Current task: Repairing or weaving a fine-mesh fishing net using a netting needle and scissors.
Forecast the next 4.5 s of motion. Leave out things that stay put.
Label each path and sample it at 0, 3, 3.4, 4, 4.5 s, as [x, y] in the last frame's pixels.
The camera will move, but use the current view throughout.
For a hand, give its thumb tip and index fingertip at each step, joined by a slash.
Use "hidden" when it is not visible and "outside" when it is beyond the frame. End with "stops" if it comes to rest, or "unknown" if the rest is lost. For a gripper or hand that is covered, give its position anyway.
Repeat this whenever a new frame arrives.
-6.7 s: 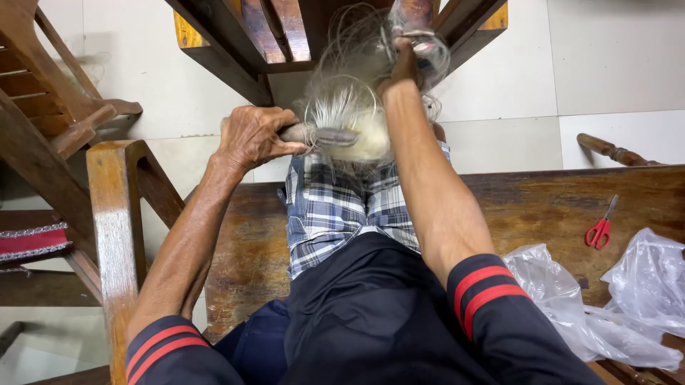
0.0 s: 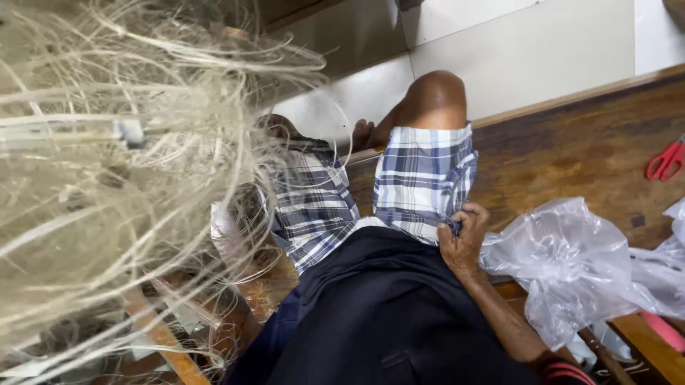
dark blue netting needle: hidden [479, 175] [467, 153] hidden hidden
right hand: [439, 221]/[454, 220] [484, 182]/[490, 179] [468, 155]/[461, 148] [514, 93]/[523, 60] [171, 267]/outside

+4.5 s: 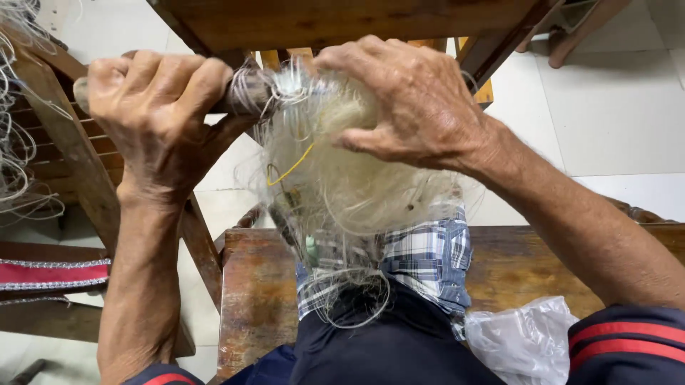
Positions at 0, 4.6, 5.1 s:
pale fine-mesh fishing net gathered on a wooden stick: [348, 155] hidden [367, 142]
right hand: [332, 141]/[321, 63] [519, 111]/[526, 105] [505, 189]/[506, 183]

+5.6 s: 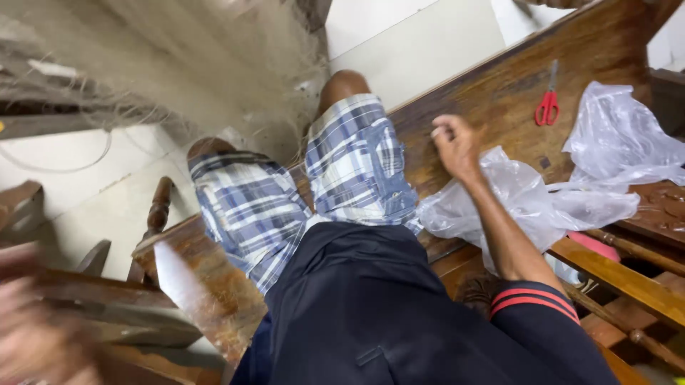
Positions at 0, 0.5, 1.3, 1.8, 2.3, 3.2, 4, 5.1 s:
dark blue netting needle: hidden [403, 147] [456, 118] [505, 133] [466, 224] [385, 285] hidden [261, 73]
right hand: [435, 127]/[433, 117] [402, 156]/[401, 137] [456, 124]/[461, 121] [491, 140]/[505, 139] [438, 231]/[440, 214] [375, 284]/[385, 270] [533, 169]/[521, 143] [267, 123]/[246, 98]

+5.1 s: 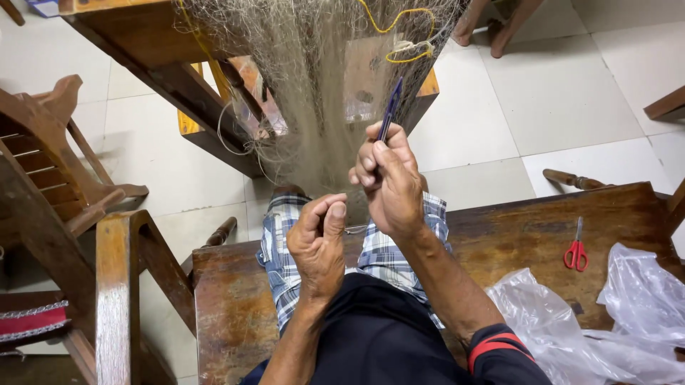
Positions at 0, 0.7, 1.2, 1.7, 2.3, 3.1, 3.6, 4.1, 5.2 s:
dark blue netting needle: [389, 118] [390, 144] [389, 152] [355, 187] [345, 208] [348, 215] [365, 171] [368, 170] [358, 224]
left hand: [339, 204]/[340, 196] [360, 218]/[361, 212] [353, 214]/[356, 208] [318, 212]/[319, 209] [325, 192]/[319, 192] [324, 204]/[321, 208] [350, 226]/[353, 229] [354, 224]/[358, 227] [337, 201]/[335, 200]
right hand: [381, 142]/[373, 130] [391, 147]/[380, 143] [392, 155]/[377, 148] [362, 181]/[350, 169] [349, 206]/[346, 198] [349, 212]/[345, 209] [370, 154]/[359, 150] [376, 153]/[363, 148] [358, 209]/[354, 206]

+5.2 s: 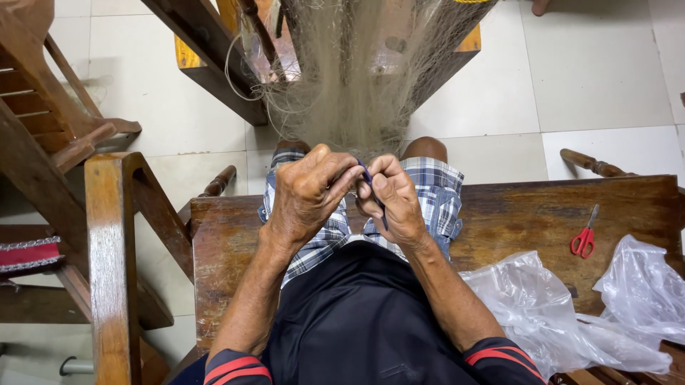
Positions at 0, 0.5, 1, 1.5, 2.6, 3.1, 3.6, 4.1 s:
dark blue netting needle: [375, 192] [377, 198] [391, 150] [397, 135] [356, 164] [356, 183] [362, 192] [357, 193]
left hand: [358, 167]/[356, 165] [359, 171]/[358, 172] [353, 191]/[359, 193] [375, 198]/[381, 200] [330, 166]/[320, 166] [334, 163]/[334, 160] [340, 163]/[343, 158] [335, 167]/[336, 160]
right hand: [376, 176]/[372, 173] [373, 181]/[374, 185] [395, 130]/[384, 126] [406, 115]/[392, 107] [355, 146]/[354, 140] [356, 172]/[351, 169] [361, 174]/[357, 166] [355, 174]/[355, 176]

